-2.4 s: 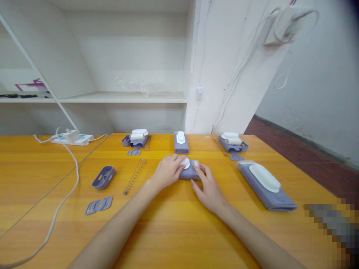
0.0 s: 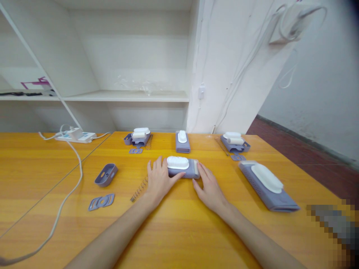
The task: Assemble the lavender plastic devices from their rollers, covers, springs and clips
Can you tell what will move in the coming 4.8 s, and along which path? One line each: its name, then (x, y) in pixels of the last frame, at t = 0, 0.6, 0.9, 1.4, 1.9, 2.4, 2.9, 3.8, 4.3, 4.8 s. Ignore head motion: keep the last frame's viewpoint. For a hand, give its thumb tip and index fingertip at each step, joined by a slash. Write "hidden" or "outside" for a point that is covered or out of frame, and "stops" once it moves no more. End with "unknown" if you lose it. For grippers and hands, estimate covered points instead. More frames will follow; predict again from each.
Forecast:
metal coil spring: (141, 188) (141, 188) (141, 188) (141, 188) (141, 188) (141, 188) (141, 188) (172, 190) (199, 185) (207, 200)
lavender slotted clip plate: (102, 202) (102, 202) (102, 202) (102, 202) (102, 202) (102, 202) (102, 202) (102, 202) (102, 202) (118, 197)
left hand: (182, 173)/(169, 159) (182, 174)/(170, 162) (179, 173)/(170, 163) (179, 172)/(172, 163) (180, 173)/(175, 160) (150, 170)/(144, 160) (126, 171)/(120, 169) (154, 201)/(155, 197) (153, 202)/(150, 193) (136, 225)/(135, 205)
right hand: (196, 180)/(197, 163) (196, 180)/(197, 163) (196, 183)/(197, 163) (196, 182)/(197, 162) (197, 180)/(200, 161) (196, 181)/(197, 162) (198, 180)/(198, 163) (194, 190)/(185, 185) (195, 187)/(194, 176) (199, 181)/(200, 175)

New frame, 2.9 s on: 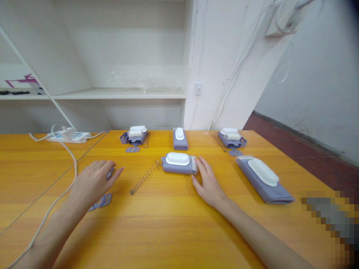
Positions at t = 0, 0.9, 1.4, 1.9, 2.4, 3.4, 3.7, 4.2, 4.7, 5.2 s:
metal coil spring: (145, 177) (169, 188) (196, 182) (204, 197) (200, 177) (206, 173) (205, 176) (210, 182) (209, 187) (209, 190)
lavender slotted clip plate: (102, 202) (102, 202) (102, 202) (113, 197) (194, 188) (183, 182) (187, 180) (186, 176) stops
left hand: (122, 170)/(116, 168) (152, 199)/(153, 195) (151, 200)/(147, 191) (134, 224)/(133, 204) (199, 225)/(202, 201) (182, 189)/(179, 180) (182, 185)/(180, 182) (186, 179)/(190, 174) stops
right hand: (196, 176)/(195, 159) (192, 187)/(183, 182) (193, 184)/(192, 173) (197, 177)/(198, 172) (195, 178)/(194, 170) (191, 180)/(192, 173) stops

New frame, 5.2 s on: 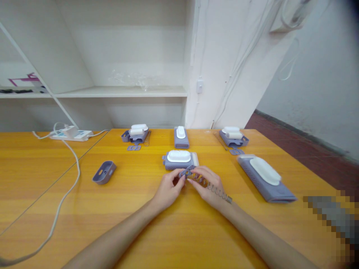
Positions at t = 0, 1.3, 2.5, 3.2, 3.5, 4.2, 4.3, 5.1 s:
metal coil spring: (211, 188) (200, 176) (205, 191) (193, 179) (186, 169) (187, 164) (187, 164) (183, 160)
lavender slotted clip plate: (187, 172) (185, 173) (186, 179) (187, 176) (186, 175) (188, 176) (189, 175) (189, 173)
left hand: (186, 176)/(190, 172) (186, 174)/(186, 171) (189, 179)/(186, 180) (186, 178)/(186, 169) (186, 177)/(187, 169) (187, 177)/(190, 174) (187, 177)/(189, 173) (188, 179)/(184, 172)
right hand: (192, 180)/(191, 173) (193, 178)/(192, 165) (188, 185)/(186, 175) (188, 182)/(187, 170) (188, 181)/(188, 172) (194, 176)/(190, 173) (193, 177)/(191, 171) (193, 176)/(191, 170)

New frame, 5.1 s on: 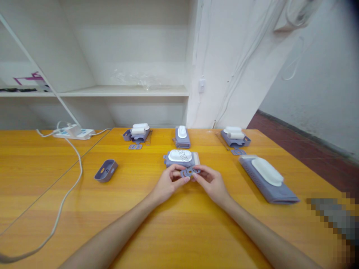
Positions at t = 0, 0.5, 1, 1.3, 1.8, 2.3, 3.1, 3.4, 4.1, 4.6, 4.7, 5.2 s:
metal coil spring: (185, 159) (186, 169) (184, 159) (186, 170) (200, 179) (206, 185) (204, 192) (198, 173) (173, 162) (185, 179) (183, 197) (190, 185)
lavender slotted clip plate: (190, 172) (190, 173) (191, 178) (189, 180) (190, 182) (190, 184) (191, 182) (190, 177) (188, 180) (191, 187) (192, 187) (191, 194)
left hand: (189, 178)/(185, 171) (193, 182)/(187, 175) (189, 176)/(189, 173) (188, 176)/(189, 173) (188, 177)/(189, 179) (187, 179)/(189, 184) (188, 180)/(185, 183) (188, 176)/(186, 174) (188, 177)/(186, 176) (192, 189)/(190, 183) stops
right hand: (194, 176)/(193, 170) (194, 176)/(193, 166) (194, 178)/(190, 169) (194, 179)/(189, 170) (194, 182)/(188, 173) (194, 184)/(188, 175) (194, 180)/(189, 170) (194, 176)/(191, 167) (192, 178)/(187, 171) (192, 183)/(188, 170) (190, 185)/(187, 174) (196, 185)/(192, 171)

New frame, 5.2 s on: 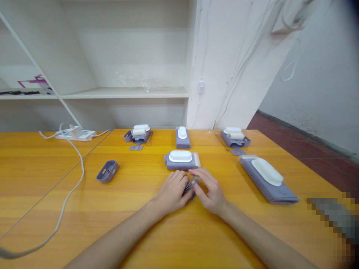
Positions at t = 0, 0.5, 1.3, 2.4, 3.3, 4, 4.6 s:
metal coil spring: (190, 185) (192, 178) (208, 173) (214, 162) (212, 163) (214, 172) (208, 170)
lavender slotted clip plate: (191, 194) (190, 204) (215, 180) (229, 153) (227, 153) (231, 177) (223, 164)
lavender oval end cover: (108, 171) (108, 171) (108, 171) (109, 168) (178, 174) (192, 177) (192, 178)
left hand: (194, 190)/(191, 185) (199, 200)/(190, 195) (187, 194)/(190, 184) (135, 163)/(119, 165) (180, 181)/(183, 176) (192, 186)/(191, 175) (192, 186)/(193, 174)
right hand: (196, 185)/(192, 171) (198, 178)/(191, 166) (201, 172)/(199, 165) (202, 168)/(201, 173) (201, 168)/(200, 174) (200, 171)/(199, 169) (196, 173)/(197, 171)

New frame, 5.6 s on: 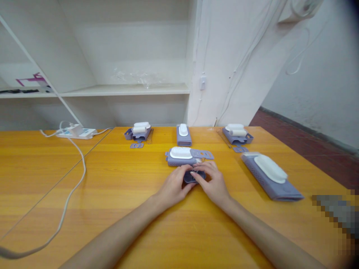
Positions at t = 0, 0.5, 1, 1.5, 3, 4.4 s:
lavender device body with white brush: (183, 156) (183, 156) (183, 156) (183, 156) (191, 162) (195, 163)
metal coil spring: (198, 164) (190, 172) (196, 163) (203, 165) (192, 182) (169, 157)
lavender slotted clip plate: (203, 155) (185, 167) (200, 152) (215, 155) (212, 188) (182, 151)
lavender oval end cover: (195, 176) (195, 177) (194, 175) (190, 176) (172, 174) (157, 162)
left hand: (194, 183)/(195, 170) (193, 184)/(195, 170) (193, 183)/(193, 170) (190, 173)/(184, 160) (177, 161)/(176, 157) (146, 152)/(153, 154)
right hand: (193, 174)/(193, 171) (191, 175)/(193, 176) (193, 174)/(193, 168) (195, 177)/(193, 169) (193, 177)/(198, 156) (197, 173)/(204, 154)

